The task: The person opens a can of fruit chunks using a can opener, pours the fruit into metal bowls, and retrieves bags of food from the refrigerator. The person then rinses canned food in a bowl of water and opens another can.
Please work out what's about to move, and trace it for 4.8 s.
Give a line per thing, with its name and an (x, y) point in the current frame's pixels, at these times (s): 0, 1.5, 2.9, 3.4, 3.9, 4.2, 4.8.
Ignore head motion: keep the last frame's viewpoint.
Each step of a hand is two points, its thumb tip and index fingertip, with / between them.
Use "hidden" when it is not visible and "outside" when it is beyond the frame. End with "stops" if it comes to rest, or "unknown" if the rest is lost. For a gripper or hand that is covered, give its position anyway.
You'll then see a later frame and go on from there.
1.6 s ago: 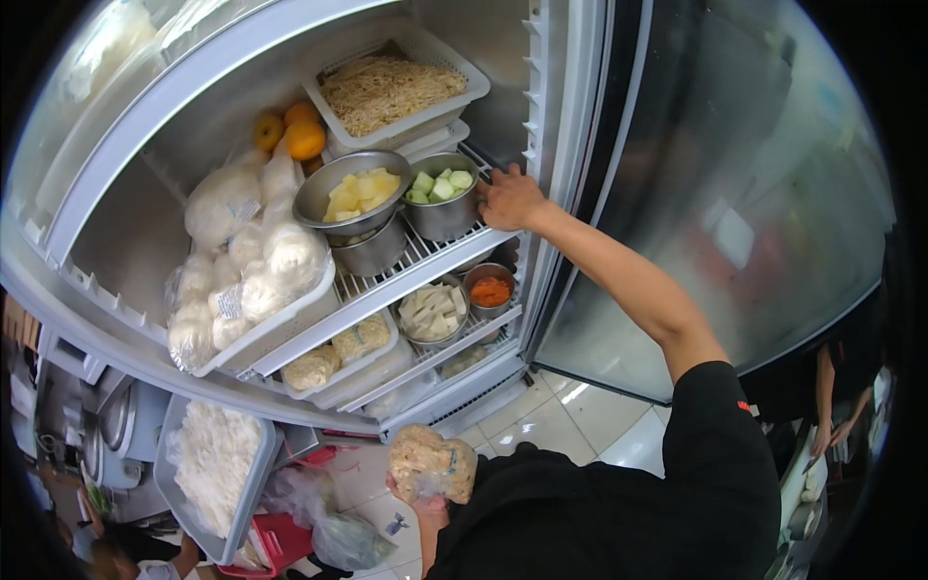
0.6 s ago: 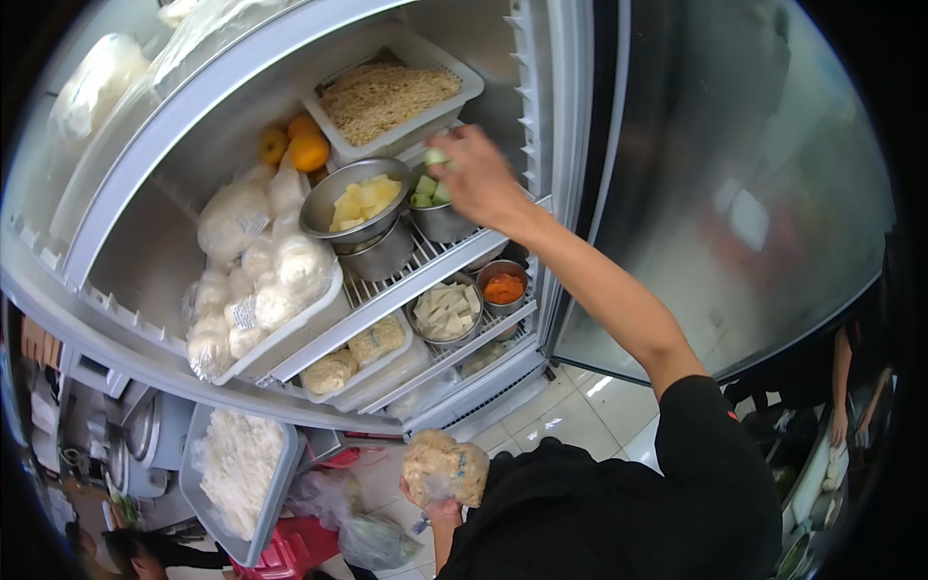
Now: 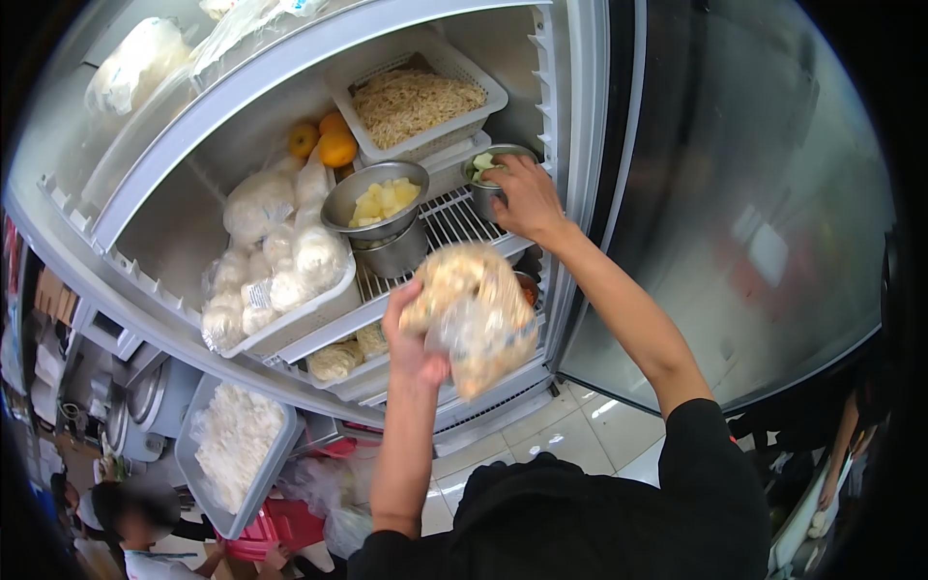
glass refrigerator door: (747, 210) (747, 210) (747, 210) (747, 210) (747, 210) (814, 417) (752, 309)
left hand: (405, 284)/(456, 266) (512, 419)/(512, 413) unknown
right hand: (498, 198)/(487, 176) (561, 472)/(567, 479) unknown

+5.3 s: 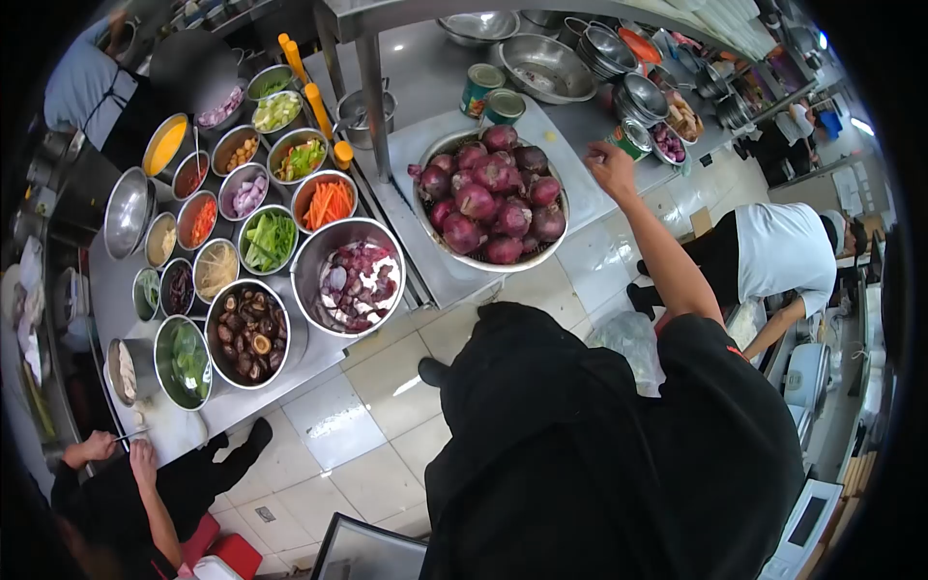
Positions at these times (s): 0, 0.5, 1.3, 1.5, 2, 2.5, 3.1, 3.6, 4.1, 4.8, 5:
glass refrigerator door: (370, 555) outside outside outside outside outside hidden hidden hidden hidden hidden
large green fruit chunks can: (631, 139) (631, 139) (631, 139) (631, 139) (619, 133) (209, 443) (47, 383) (85, 406) hidden hidden hidden
left hand: (258, 573)/outside (323, 569)/(316, 579) (496, 432)/(499, 442) (533, 455)/(537, 461) (511, 464)/(510, 462) (372, 477)/(374, 478) (366, 511)/(380, 507) (338, 509)/(350, 505) (337, 506)/(349, 508) (367, 466)/(367, 472) (403, 446)/(396, 454)
right hand: (586, 159)/(588, 146) (545, 134)/(562, 131) (757, 135)/(738, 107) (626, 127)/(640, 97) (623, 131)/(620, 81) (262, 442)/(154, 346) (51, 385)/(32, 371) (77, 413)/(59, 392) unknown

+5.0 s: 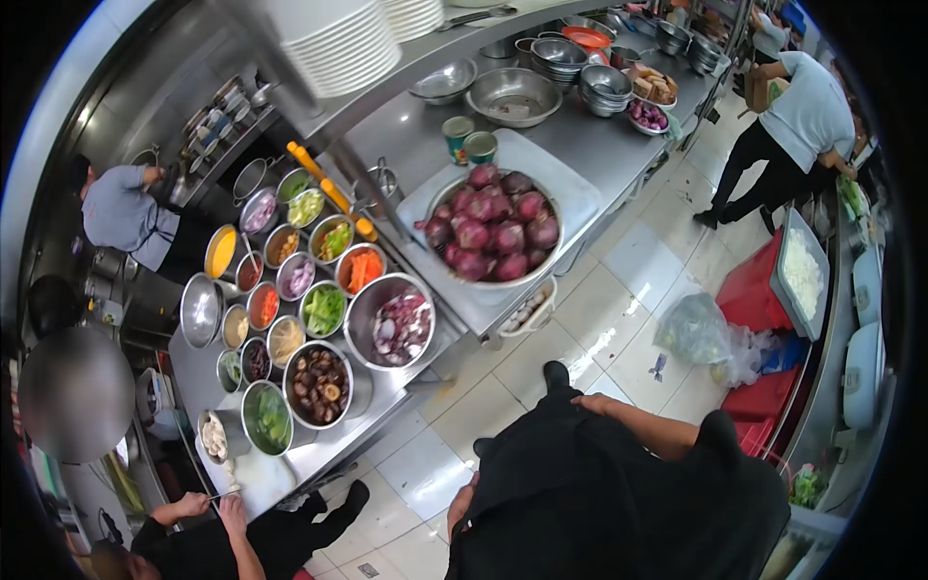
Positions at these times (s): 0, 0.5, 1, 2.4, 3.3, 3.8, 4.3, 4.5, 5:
round colander of red onions: (490, 226) (495, 226) (479, 230) (471, 240) stops
left hand: (477, 470)/(474, 480) (494, 291)/(502, 297) (450, 292)/(456, 296) unknown
right hand: (569, 398)/(575, 403) (565, 214)/(559, 213) (542, 233)/(534, 239) (602, 304)/(601, 300) (730, 475)/(711, 507) (581, 557)/(559, 570) (477, 575)/(460, 579) (465, 566)/(448, 569) (447, 542)/(442, 542)

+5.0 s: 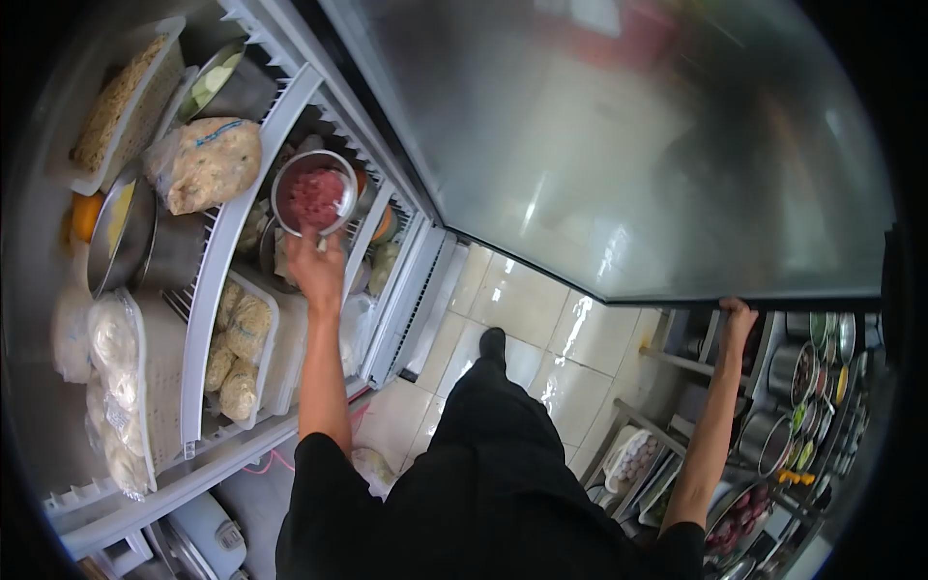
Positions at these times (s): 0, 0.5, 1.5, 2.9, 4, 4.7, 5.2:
glass refrigerator door: (624, 152) (650, 211) (623, 149) (636, 183) (626, 124) (617, 115) (610, 123)
steel cup of raw red meat: (315, 194) (497, 348) hidden hidden hidden hidden hidden
steel cup for sliced mushrooms: hidden hidden hidden hidden hidden (292, 181) (324, 165)
left hand: (334, 231)/(318, 217) (498, 389)/(487, 380) (237, 208)/(224, 199) (287, 157)/(261, 148) (324, 156)/(314, 155) (300, 186)/(301, 173) (327, 207)/(335, 197)
right hand: (722, 305)/(724, 301) (707, 337)/(720, 320) (720, 304)/(724, 298) (735, 298)/(737, 297) (729, 292)/(737, 283) (730, 284)/(732, 286) (730, 280)/(723, 285)

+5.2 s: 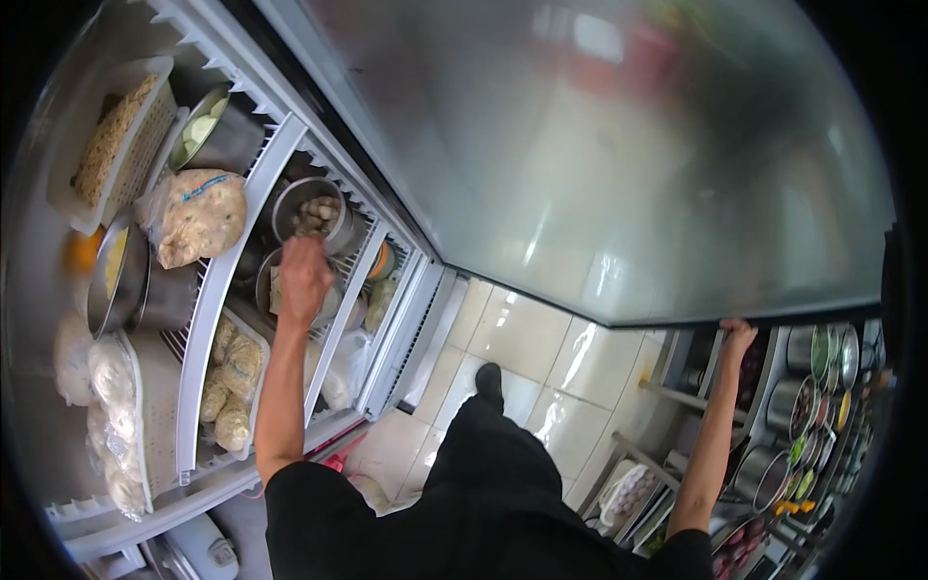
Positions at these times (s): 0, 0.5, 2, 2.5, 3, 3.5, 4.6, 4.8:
glass refrigerator door: (609, 159) (656, 144) hidden hidden hidden hidden hidden hidden
steel cup for sliced mushrooms: (312, 215) (629, 448) outside outside outside outside outside outside
left hand: (316, 255)/(323, 246) (589, 475)/(606, 482) outside outside outside outside outside outside
right hand: (728, 320)/(721, 325) (698, 333)/(721, 311) outside outside outside outside outside outside

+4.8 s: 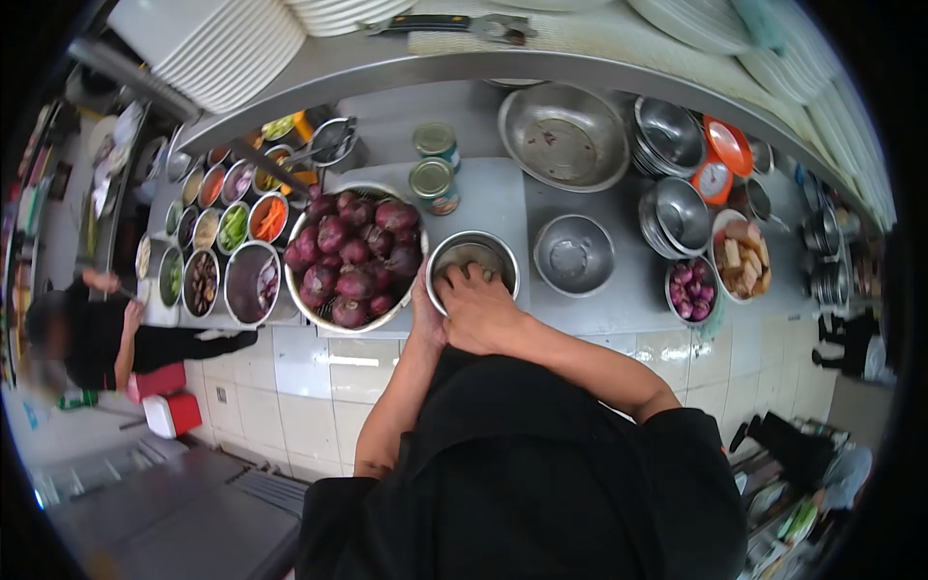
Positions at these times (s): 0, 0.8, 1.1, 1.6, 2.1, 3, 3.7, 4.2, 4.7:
steel cup for sliced mushrooms: (471, 273) (220, 307) (210, 311) (204, 296) (198, 286) (432, 243) (586, 236) (525, 231) (552, 240)
small shallow steel bowl: (574, 255) (574, 255) (574, 255) (574, 255) (574, 255) (574, 255) (592, 267) (599, 258) (650, 261)
left hand: (425, 260)/(464, 254) (190, 330)/(207, 300) (177, 319)/(198, 305) (179, 271)/(201, 279) (176, 259)/(200, 277) (390, 230)/(417, 223) (596, 238)/(579, 190) (491, 208)/(520, 202) (527, 209)/(546, 209)
right hand: (452, 321)/(444, 282) (191, 345)/(205, 311) (189, 329)/(199, 329) (200, 300)/(193, 310) (197, 289)/(187, 298) (409, 266)/(413, 259) (597, 275)/(598, 260) (581, 303)/(591, 292) (580, 281)/(578, 260)

